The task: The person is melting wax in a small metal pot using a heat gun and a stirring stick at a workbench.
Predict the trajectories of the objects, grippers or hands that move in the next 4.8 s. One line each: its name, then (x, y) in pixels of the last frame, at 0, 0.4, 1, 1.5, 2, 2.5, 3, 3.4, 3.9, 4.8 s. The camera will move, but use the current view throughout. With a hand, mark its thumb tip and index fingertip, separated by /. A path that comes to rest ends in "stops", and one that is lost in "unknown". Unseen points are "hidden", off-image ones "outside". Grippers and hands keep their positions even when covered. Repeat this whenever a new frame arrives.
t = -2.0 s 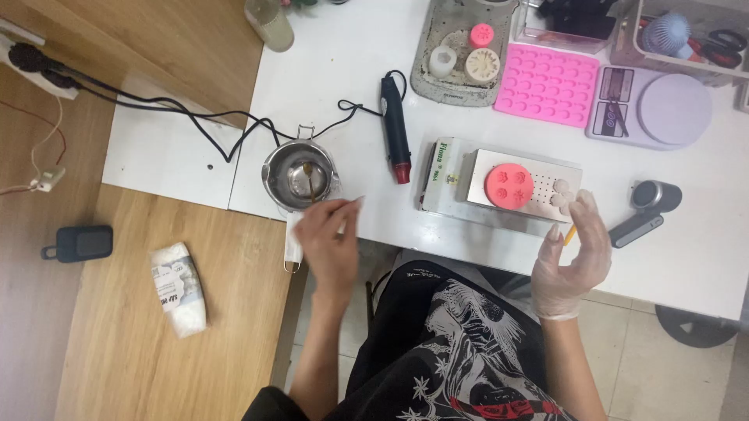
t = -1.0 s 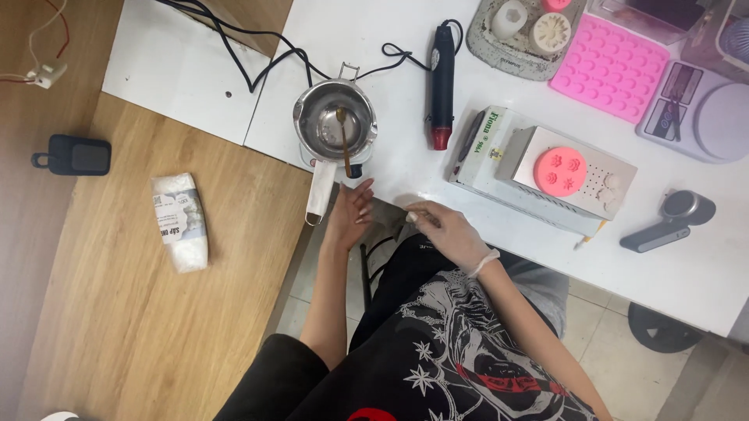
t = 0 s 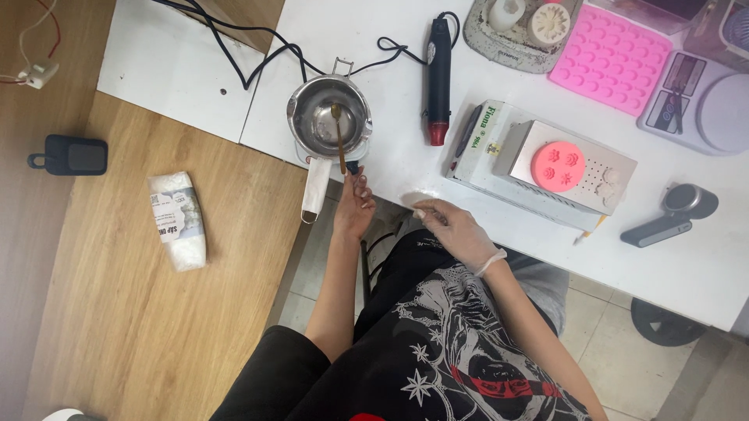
small metal pot with white handle: (329, 118) (329, 118) (329, 118) (323, 112) (328, 110) (330, 111) (320, 111) (319, 115) (322, 135) (319, 118)
gold stirring spoon: (339, 136) (339, 136) (339, 126) (329, 109) (332, 106) (337, 101) (323, 107) stops
black heat gun with red nozzle: (438, 82) (438, 82) (438, 82) (438, 82) (438, 82) (438, 82) (438, 82) (438, 82) (438, 82) (421, 84)
left hand: (347, 174)/(361, 169) (345, 175)/(362, 172) (282, 201)/(302, 191) (335, 182)/(304, 154) (329, 180)/(309, 157) (330, 181)/(309, 160) (329, 182)/(307, 163) (337, 181)/(298, 155) (364, 192)/(360, 184) (364, 121)/(358, 104)
right hand: (421, 215)/(418, 206) (422, 218)/(418, 209) (340, 167)/(341, 153) (349, 97)/(350, 102) (347, 75)/(349, 96) (354, 60)/(356, 84) (449, 49)/(438, 51) (478, 53)/(468, 50) (453, 92)/(463, 76) (426, 87)/(432, 85)

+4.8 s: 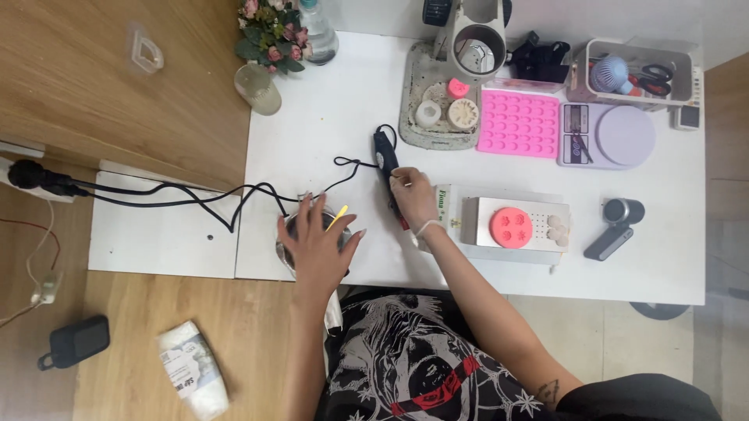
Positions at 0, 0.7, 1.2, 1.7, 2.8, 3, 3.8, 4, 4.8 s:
black heat gun with red nozzle: (391, 178) (396, 180) (404, 169) (397, 176) (391, 184) (391, 183) (413, 185) (420, 184) (420, 178)
left hand: (359, 228)/(349, 215) (319, 231)/(302, 218) (305, 263)/(275, 253) (341, 295)/(316, 295) (347, 288)/(319, 283) (344, 284)/(315, 280) (335, 371)/(336, 378) (384, 404)/(376, 414) unknown
right hand: (394, 176)/(397, 171) (379, 167)/(397, 156) (417, 106)/(391, 132) (433, 127)/(411, 144) (436, 150)/(410, 160) (440, 152)/(413, 162) (462, 148)/(431, 161) (470, 147)/(438, 160) (457, 126)/(427, 140)

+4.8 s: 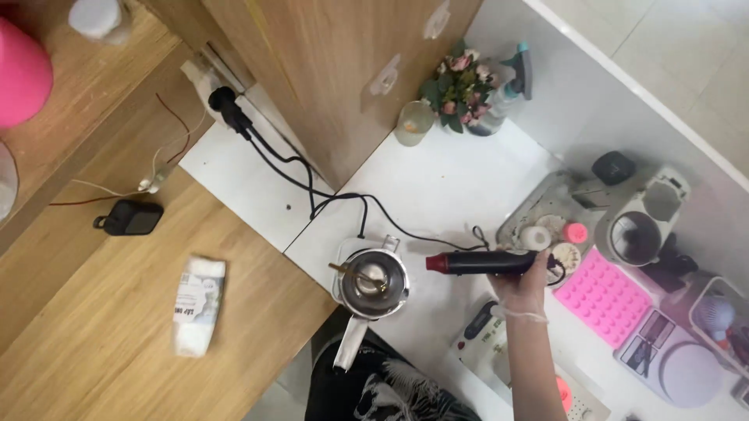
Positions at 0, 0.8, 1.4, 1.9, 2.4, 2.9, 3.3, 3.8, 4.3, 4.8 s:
black heat gun with red nozzle: (487, 262) (472, 258) (473, 264) (463, 273) (480, 270) (481, 277) (484, 280) (491, 285) stops
right hand: (553, 245)/(515, 236) (533, 238)/(501, 239) (542, 261)/(508, 258) (533, 281)/(497, 270) (543, 291)/(514, 274) (550, 296)/(521, 275) (555, 297)/(522, 278) stops

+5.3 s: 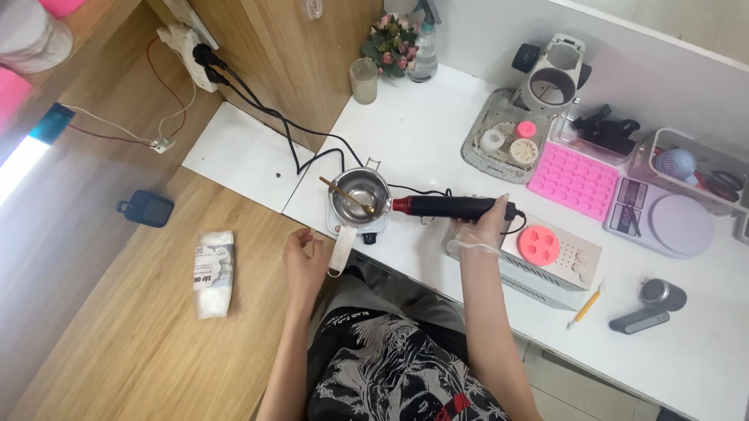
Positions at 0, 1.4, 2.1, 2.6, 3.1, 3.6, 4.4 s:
black heat gun with red nozzle: (452, 207) (452, 192) (452, 192) (454, 191) (452, 192) stops
left hand: (317, 243)/(308, 235) (329, 218)/(322, 209) (332, 221)/(326, 212) (332, 225)/(325, 216) stops
right hand: (509, 195)/(486, 197) (511, 181)/(486, 179) (513, 180)/(488, 177) (514, 181)/(489, 177) (511, 182)/(490, 177) (507, 183)/(485, 178) (505, 182)/(483, 177)

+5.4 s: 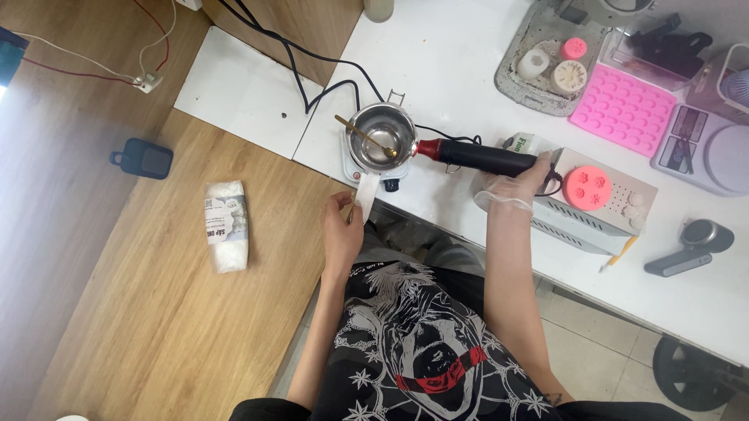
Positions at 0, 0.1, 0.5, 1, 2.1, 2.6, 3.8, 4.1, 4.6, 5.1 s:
black heat gun with red nozzle: (482, 158) (482, 157) (482, 158) (481, 159) (482, 160) (482, 160) (485, 159) (491, 158) (498, 155) (498, 152)
left hand: (357, 204)/(348, 195) (356, 204)/(348, 196) (356, 204)/(348, 196) (357, 204)/(349, 197) (359, 205)/(353, 198) (361, 207)/(351, 200) (371, 210)/(358, 196) (374, 208)/(363, 197) (387, 208)/(397, 216) (392, 208)/(402, 214)
right hand: (551, 151)/(525, 142) (552, 153)/(525, 142) (553, 153)/(526, 142) (550, 153)/(522, 143) (551, 154)/(523, 143) (555, 151)/(525, 144) (559, 142)/(528, 145) (562, 135)/(531, 143) (565, 131)/(541, 137) (567, 129)/(540, 132)

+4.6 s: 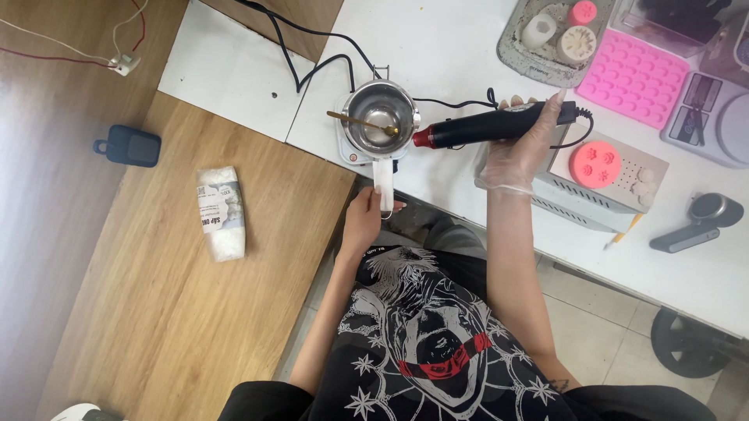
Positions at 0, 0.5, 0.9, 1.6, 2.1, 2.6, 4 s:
right hand: (562, 97)/(536, 105) (564, 96)/(535, 99) (557, 92)/(530, 98) (563, 98)/(545, 93) (566, 95)/(546, 96) (563, 91)/(548, 85) (562, 91)/(540, 92)

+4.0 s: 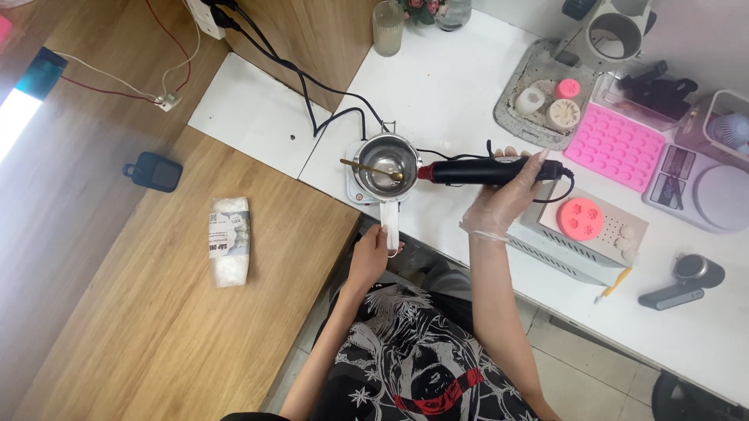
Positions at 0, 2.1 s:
small metal pot with white handle: (386, 168) (392, 205)
left hand: (384, 227)/(390, 232) (347, 301)/(354, 304)
right hand: (547, 153)/(529, 153) (523, 129)/(511, 138)

